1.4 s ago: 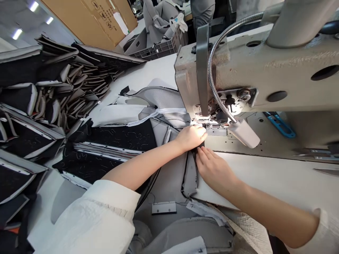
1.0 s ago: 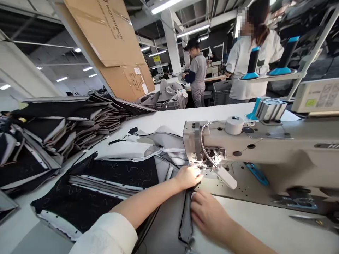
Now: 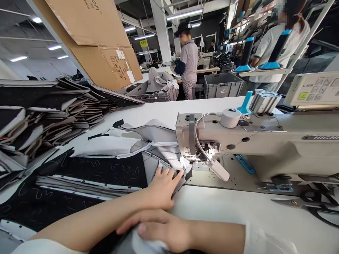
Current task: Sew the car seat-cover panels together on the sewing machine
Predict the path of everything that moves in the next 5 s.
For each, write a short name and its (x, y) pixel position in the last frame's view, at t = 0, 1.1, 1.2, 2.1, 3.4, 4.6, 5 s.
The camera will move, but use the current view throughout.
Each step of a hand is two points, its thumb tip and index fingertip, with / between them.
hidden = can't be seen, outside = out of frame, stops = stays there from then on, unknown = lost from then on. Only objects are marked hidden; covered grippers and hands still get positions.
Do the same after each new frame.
black and grey car seat cover: (127, 176) (143, 178) (143, 179) (143, 178) (127, 180) (104, 185) (97, 219)
left hand: (170, 200)/(182, 172) (179, 180)/(189, 173) (181, 178)/(190, 171) (186, 177)/(193, 169) (180, 174)/(189, 167) (120, 186)/(119, 187) (68, 217)/(50, 232)
right hand: (132, 240)/(118, 235) (179, 201)/(176, 187) (178, 200)/(176, 185) (174, 198)/(167, 185) (177, 191)/(170, 185) (154, 169)/(165, 151) unknown

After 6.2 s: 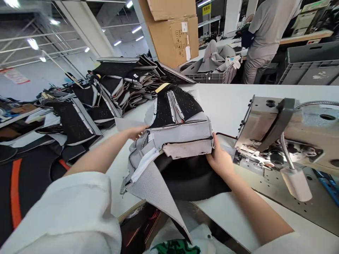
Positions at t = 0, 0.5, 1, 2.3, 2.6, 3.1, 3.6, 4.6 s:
black and grey car seat cover: (175, 145) (175, 128) (191, 144) (187, 152) (180, 158) (180, 161) (181, 155) (184, 141)
left hand: (154, 125)/(150, 130) (169, 46)/(172, 45) (185, 109)/(185, 111) (181, 127)/(174, 122) (177, 135)/(177, 140) (187, 149)/(194, 139) (193, 134)/(199, 126) (204, 147)/(207, 152)
right hand: (210, 152)/(215, 135) (205, 152)/(207, 139) (211, 148)/(214, 148) (211, 139)/(207, 139) (199, 145)/(199, 138) (214, 135)/(207, 143) (197, 168)/(201, 151) (203, 142)/(207, 134)

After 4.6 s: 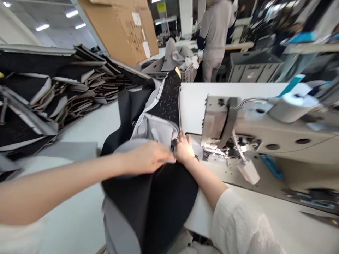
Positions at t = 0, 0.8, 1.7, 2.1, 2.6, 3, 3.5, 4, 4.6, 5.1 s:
black and grey car seat cover: (151, 152) (149, 151) (159, 146) (159, 149) (161, 149) (159, 148) (159, 150) (165, 151) stops
left hand: (171, 156)/(176, 159) (187, 155)/(192, 154) (191, 150)/(193, 153) (195, 158)/(201, 159) (197, 160)/(195, 163) (193, 160)/(197, 160) (197, 160)/(199, 159) (204, 161)/(206, 162) (205, 160)/(206, 160) (206, 159)/(206, 159)
right hand: (173, 146)/(176, 137) (183, 208)/(174, 188) (186, 170)/(179, 162) (199, 182)/(191, 172) (204, 163)/(199, 153) (207, 165)/(202, 161) (199, 175)/(194, 173) (210, 183)/(200, 176) (217, 182)/(205, 175) (218, 180)/(206, 173)

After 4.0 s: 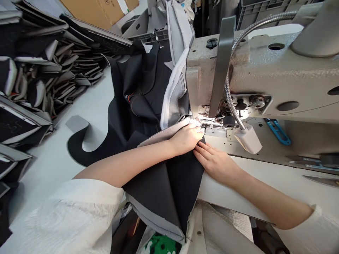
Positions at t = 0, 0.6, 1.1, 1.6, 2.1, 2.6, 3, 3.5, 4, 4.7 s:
black and grey car seat cover: (154, 131) (154, 130) (155, 129) (153, 129) (155, 127) (155, 119) (154, 122) (151, 121) (148, 118) (149, 110)
left hand: (198, 136)/(200, 137) (200, 135)/(201, 135) (200, 134)/(201, 134) (200, 135)/(199, 135) (201, 133)/(201, 133) (186, 145)/(200, 134) (193, 146)/(202, 131) (195, 144)/(203, 129) stops
right hand: (204, 158)/(194, 152) (211, 156)/(199, 150) (212, 154)/(200, 149) (210, 158)/(197, 148) (213, 159)/(198, 149) (180, 181)/(169, 170) (189, 174)/(187, 173) (187, 171)/(184, 166) (187, 170)/(186, 165) (188, 172)/(187, 167)

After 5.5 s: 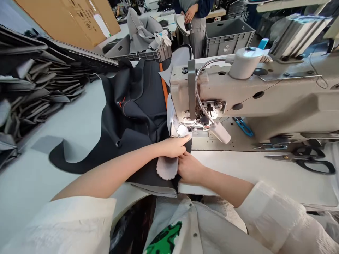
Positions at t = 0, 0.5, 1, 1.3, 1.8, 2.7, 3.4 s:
black and grey car seat cover: (140, 127) (139, 124) (139, 123) (140, 123) (132, 112) (137, 124) (144, 119)
right hand: (176, 176)/(173, 169) (154, 196)/(153, 180) (152, 205)/(165, 186) (153, 203)/(161, 184) (155, 195)/(168, 177) (157, 204)/(162, 178) (165, 188)/(167, 171)

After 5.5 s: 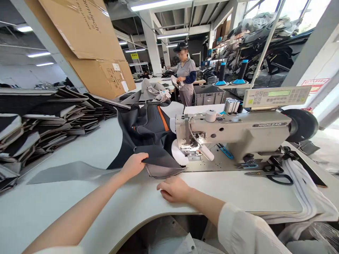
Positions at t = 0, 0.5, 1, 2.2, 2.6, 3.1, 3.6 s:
black and grey car seat cover: (146, 138) (135, 152) (145, 151) (150, 152) (150, 148) (149, 149) (138, 149)
left hand: (139, 165)/(144, 166) (144, 198)/(147, 204) (186, 170)/(184, 174) (183, 161)/(184, 163) (180, 156)/(180, 158) (184, 158)/(185, 161) (191, 165)/(186, 161)
right hand: (162, 193)/(158, 189) (170, 189)/(170, 184) (173, 185)/(169, 182) (191, 175)/(185, 173) (188, 176)/(183, 172) (187, 174)/(181, 170) (187, 166)/(185, 163)

